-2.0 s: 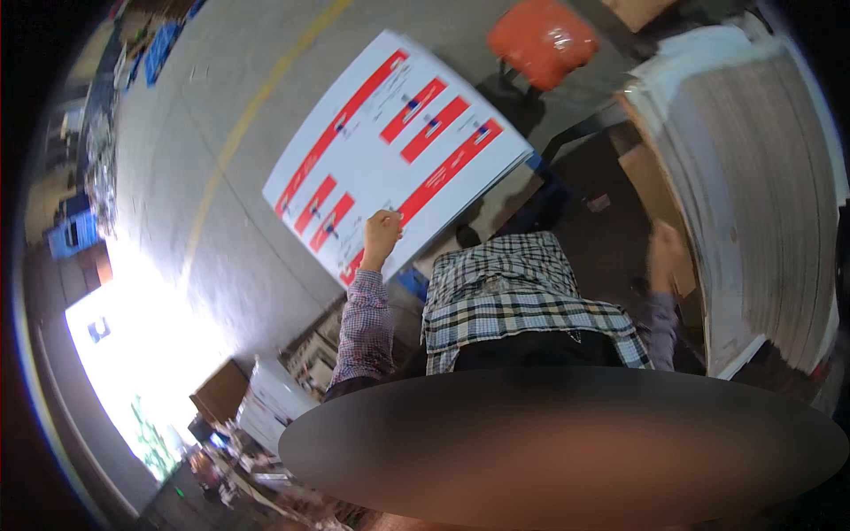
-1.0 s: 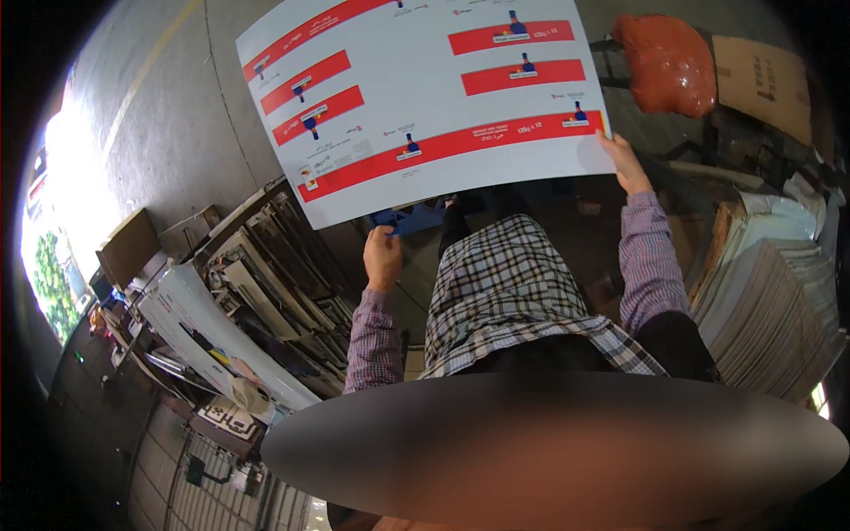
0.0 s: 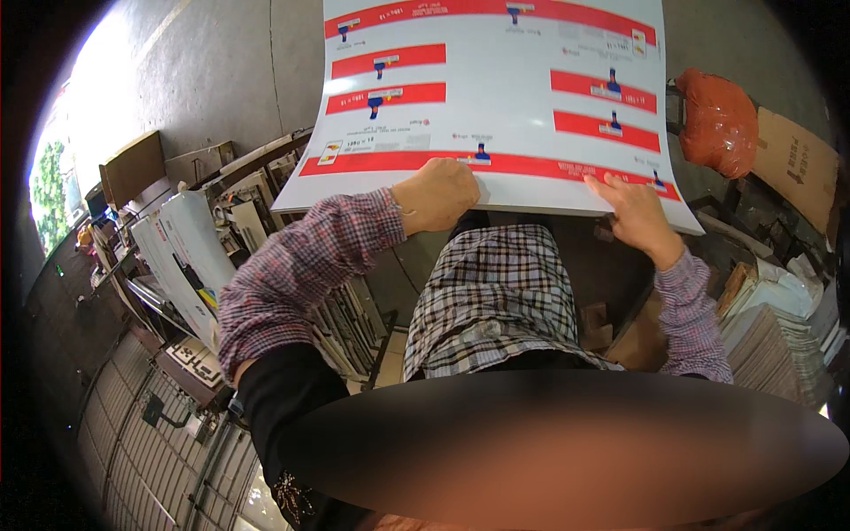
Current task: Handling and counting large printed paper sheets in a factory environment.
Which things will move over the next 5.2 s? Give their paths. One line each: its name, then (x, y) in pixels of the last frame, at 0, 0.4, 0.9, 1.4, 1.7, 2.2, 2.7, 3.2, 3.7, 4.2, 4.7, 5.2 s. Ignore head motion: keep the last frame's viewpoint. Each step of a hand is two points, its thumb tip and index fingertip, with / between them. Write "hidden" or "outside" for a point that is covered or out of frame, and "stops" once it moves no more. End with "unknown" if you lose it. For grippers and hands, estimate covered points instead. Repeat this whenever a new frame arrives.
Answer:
batch of red-and-white printed sheets: (494, 93) (477, 109) (464, 107) (460, 124) (468, 138) (510, 139) (495, 116) (493, 123) (476, 156) (506, 188) (507, 147) (504, 141)
left hand: (447, 200)/(448, 191) (430, 96)/(415, 63) (427, 107)/(409, 75) (338, 106)/(319, 111) (347, 189)/(348, 193) (360, 177)/(370, 185) (377, 232)/(373, 215) (368, 177)/(359, 169) (461, 34)/(444, 36) (459, 115)/(450, 110) (452, 96)/(446, 104) (450, 98)/(444, 107)
right hand: (619, 210)/(594, 173) (607, 135)/(599, 94) (595, 137)/(605, 109) (599, 137)/(609, 99) (602, 263)/(568, 231) (558, 65)/(556, 47) outside (543, 17)/(546, 7) (537, 186)/(534, 132) (582, 132)/(602, 129) (578, 120)/(592, 123) (641, 132)/(647, 129)

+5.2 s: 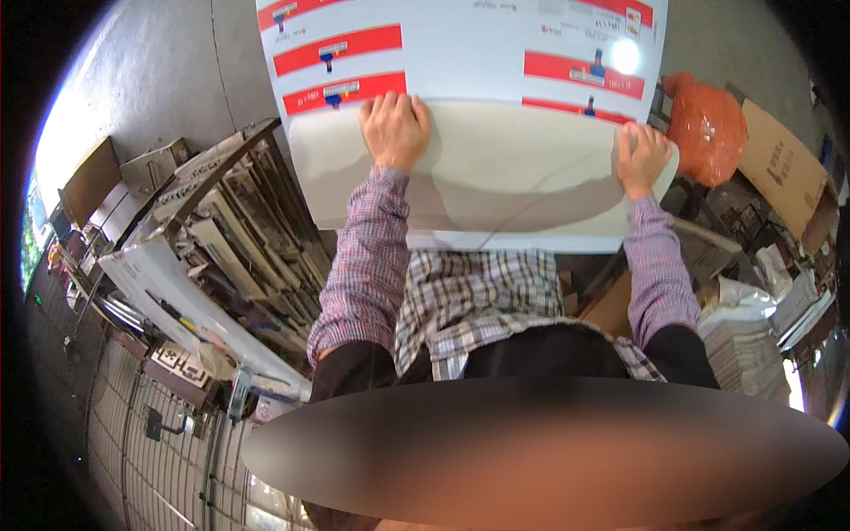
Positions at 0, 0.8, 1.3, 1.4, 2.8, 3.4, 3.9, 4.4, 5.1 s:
batch of red-and-white printed sheets: (485, 162) (479, 178) (485, 186) (484, 187) (530, 149) (543, 271) (655, 365) (749, 391) (733, 380)
left hand: (417, 99)/(411, 108) (307, 123)/(286, 123) (294, 167)/(286, 183) (294, 169)/(286, 183) (249, 117)/(258, 133) (458, 27)/(427, 39) unknown
right hand: (626, 131)/(632, 126) (661, 154)/(674, 143) (679, 194)/(685, 196) (678, 198)/(681, 201) (678, 188)/(666, 190) (608, 409)/(594, 405) unknown

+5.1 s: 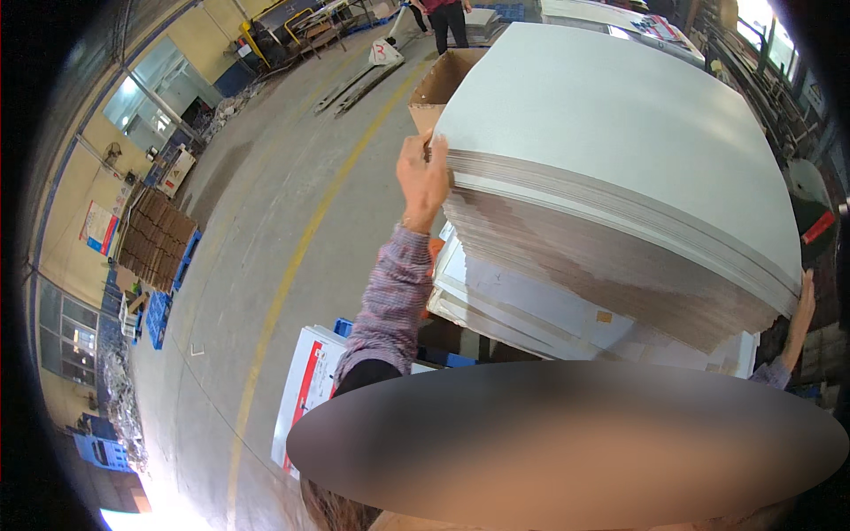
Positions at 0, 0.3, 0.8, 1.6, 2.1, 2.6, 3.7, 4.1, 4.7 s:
batch of red-and-white printed sheets: (631, 126) (630, 127) (631, 131) (633, 127) (634, 126) (652, 114) hidden hidden hidden
batch of red-and-white printed sheets: (313, 378) (313, 378) (313, 378) (313, 378) (313, 378) (313, 378) (296, 441) (267, 444) (270, 451)
left hand: (442, 136)/(436, 132) (421, 133)/(428, 149) (427, 141)/(436, 144) (434, 141)/(444, 134) (431, 143)/(440, 137) (371, 363)/(374, 364) (372, 510)/(372, 514) (379, 496)/(366, 492) (369, 471)/(363, 464)
right hand: (808, 281)/(807, 266) (809, 286)/(803, 277) (810, 290)/(800, 277) (811, 288)/(801, 277) (810, 294)/(802, 284) (620, 407)/(619, 410) (423, 356)/(432, 348) (403, 364)/(410, 359) (404, 408)/(381, 409)

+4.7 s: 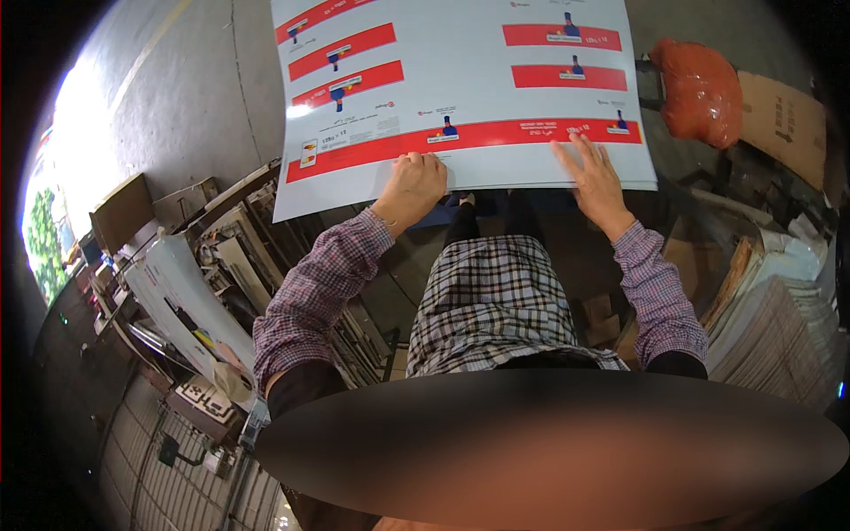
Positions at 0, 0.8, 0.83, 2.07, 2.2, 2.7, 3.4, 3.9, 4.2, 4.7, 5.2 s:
batch of red-and-white printed sheets: (454, 82) (405, 94) (401, 92) (292, 117) (442, 138) (402, 121) (383, 118) (406, 115) (342, 166) (396, 108) (413, 87)
left hand: (426, 177)/(429, 160) (410, 95)/(379, 66) (413, 93)/(381, 65) (336, 220)/(334, 219) (340, 217)/(330, 217) (319, 182)/(328, 186) (349, 202)/(345, 195) (306, 51)/(294, 48) (427, 121)/(418, 129) (415, 114)/(411, 122) (331, 132)/(332, 136)
right hand: (580, 180)/(563, 146) (559, 105)/(558, 65) (558, 104)/(559, 66) (567, 258)/(550, 235) (570, 210)/(554, 185) (487, 5)/outside outside (525, 132)/(501, 79) (495, 256)/(498, 199) (536, 110)/(556, 110) (616, 114)/(624, 112)

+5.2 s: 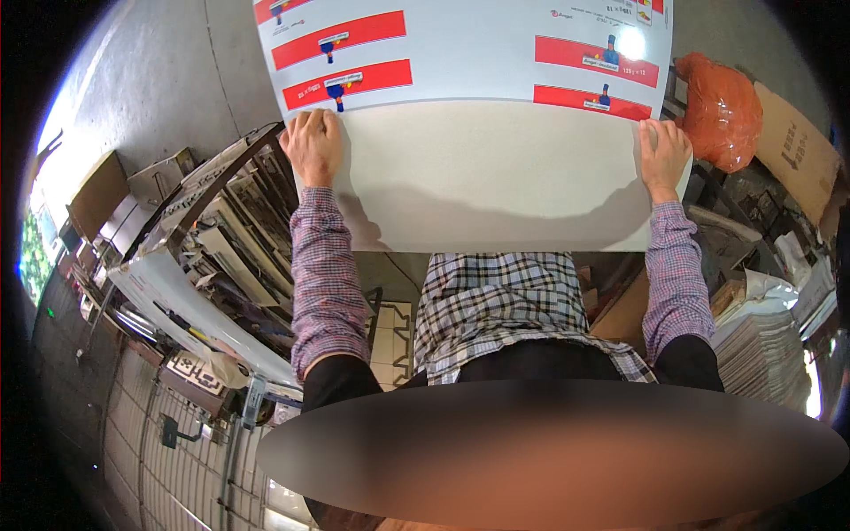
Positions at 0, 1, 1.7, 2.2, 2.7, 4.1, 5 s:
batch of red-and-white printed sheets: (489, 173) (502, 183) (487, 111) (486, 1) (507, 166) (746, 417) (750, 403)
left hand: (327, 114)/(326, 117) (295, 160)/(281, 175) (277, 92)/(262, 96) (284, 54)/(272, 64) (252, 117)/(253, 133) unknown
right hand: (644, 127)/(650, 125) (693, 184)/(700, 190) (692, 122)/(686, 134) (677, 57)/(687, 73) (691, 242)/(677, 249) (655, 496)/(646, 494) (646, 472)/(645, 459)

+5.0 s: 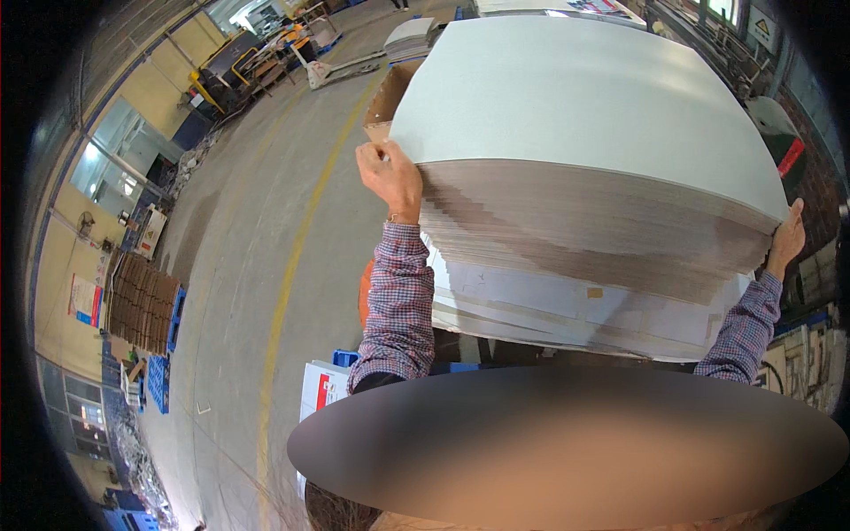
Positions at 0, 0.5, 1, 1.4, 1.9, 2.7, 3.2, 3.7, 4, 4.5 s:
batch of red-and-white printed sheets: (591, 100) (588, 87) (582, 78) hidden hidden hidden hidden hidden hidden hidden
batch of red-and-white printed sheets: (325, 392) (325, 392) (325, 392) (325, 392) (347, 461) (367, 455) (366, 457) (383, 465) (393, 460) (379, 473)
left hand: (388, 139)/(386, 147) (386, 145)/(381, 133) (362, 400)/(367, 398) outside (407, 530)/outside (408, 498)/(394, 491) (394, 497)/(392, 497) (349, 487)/(333, 482) (358, 473)/(345, 475) (357, 511)/(351, 525)
right hand: (797, 201)/(787, 204) (786, 190)/(779, 191) (599, 358)/(605, 351) (425, 391)/(426, 388) (428, 373)/(440, 366) (379, 394)/(389, 386) (412, 422)/(394, 430) (362, 422)/(353, 415) (377, 416)/(366, 405) (377, 419)/(364, 407)

